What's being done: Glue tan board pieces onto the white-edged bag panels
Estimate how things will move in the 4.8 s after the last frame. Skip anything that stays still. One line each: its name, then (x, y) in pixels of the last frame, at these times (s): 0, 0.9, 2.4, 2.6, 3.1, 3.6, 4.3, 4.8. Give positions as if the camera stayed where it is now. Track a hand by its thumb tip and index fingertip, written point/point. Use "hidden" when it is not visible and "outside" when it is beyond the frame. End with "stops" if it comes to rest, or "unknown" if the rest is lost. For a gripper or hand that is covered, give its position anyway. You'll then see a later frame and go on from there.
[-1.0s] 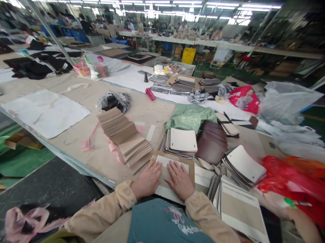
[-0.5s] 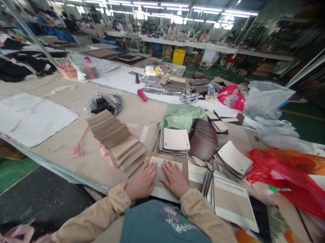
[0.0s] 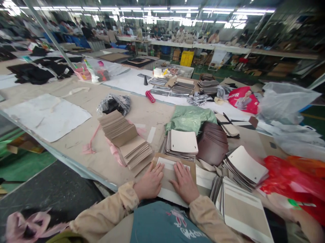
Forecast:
white-edged bag panel with tan board attached: (171, 181) (172, 181) (192, 200) (195, 206) (200, 216) (204, 220) (217, 233) (224, 218)
left hand: (161, 185)/(163, 176) (161, 185)/(163, 176) (175, 173)/(177, 172) (178, 177)/(179, 174) (182, 183)/(184, 180) (185, 186)/(186, 184) (197, 192)/(197, 189) (203, 184)/(200, 182)
right hand: (172, 179)/(174, 165) (182, 178)/(188, 169) (211, 193)/(204, 191) (215, 200)/(207, 197) (221, 210)/(212, 202) (230, 216)/(217, 204) (251, 215)/(242, 222) outside/(243, 215)

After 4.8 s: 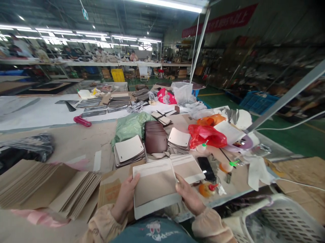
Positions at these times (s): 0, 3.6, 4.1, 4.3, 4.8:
white-edged bag panel with tan board attached: (155, 186) hidden hidden (180, 171) (180, 171)
tan board piece: hidden (49, 185) (46, 186) (63, 173) (121, 184)
amber glue bottle with red nozzle: (207, 189) hidden hidden hidden (160, 182)
left hand: (141, 174)/(143, 173) (67, 197)/(66, 197) (48, 190)/(44, 189) (53, 183)/(61, 181) (119, 202)/(126, 200)

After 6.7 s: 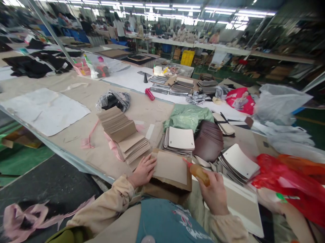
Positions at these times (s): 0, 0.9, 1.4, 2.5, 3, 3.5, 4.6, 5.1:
amber glue bottle with red nozzle: (199, 173) (185, 169) (196, 177) (205, 182) (210, 204) (208, 197) outside hidden
left hand: (153, 170)/(158, 164) (153, 170)/(158, 164) (153, 169)/(158, 164) (153, 169)/(158, 165) (154, 169)/(157, 164) (162, 180)/(173, 156) (162, 183)/(175, 157) (159, 179)/(169, 151)
right hand: (199, 177)/(203, 171) (185, 171)/(189, 166) (197, 180)/(203, 174) (205, 184)/(209, 178) (214, 207)/(214, 196) (210, 201)/(213, 192) outside/(272, 242) unknown

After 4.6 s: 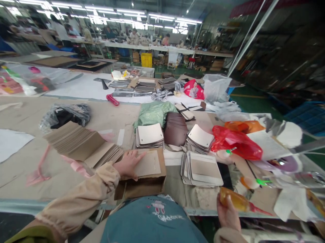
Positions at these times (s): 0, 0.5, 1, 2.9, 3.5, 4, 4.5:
tan board piece: (145, 163) (140, 160) (110, 159) (108, 154) (142, 159) (146, 165) (145, 164)
white bag panel: hidden hidden hidden (114, 165) (109, 173) stops
left hand: (139, 180)/(146, 152) (134, 178)/(137, 148) (109, 176)/(103, 150) (110, 174)/(110, 147) (137, 175)/(141, 163) (126, 170)/(128, 175) (130, 171)/(126, 173)

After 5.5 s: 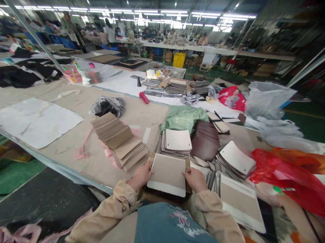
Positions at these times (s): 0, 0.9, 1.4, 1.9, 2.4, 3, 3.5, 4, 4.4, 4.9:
white bag panel: (167, 176) (165, 177) (163, 179) (165, 179) (161, 179) (160, 177) (158, 176) (163, 177) stops

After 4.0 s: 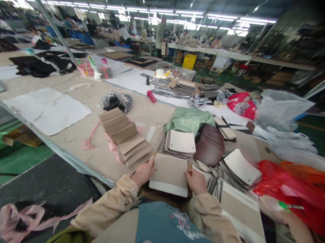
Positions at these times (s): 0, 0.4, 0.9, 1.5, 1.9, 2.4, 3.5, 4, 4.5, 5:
amber glue bottle with red nozzle: outside outside outside outside outside outside outside (232, 229) (215, 203) (177, 167)
right hand: (187, 172)/(187, 174) (186, 172)/(186, 174) (186, 172)/(187, 174) (186, 172)/(187, 175) (185, 172)/(187, 175) (185, 172)/(186, 175) outside unknown

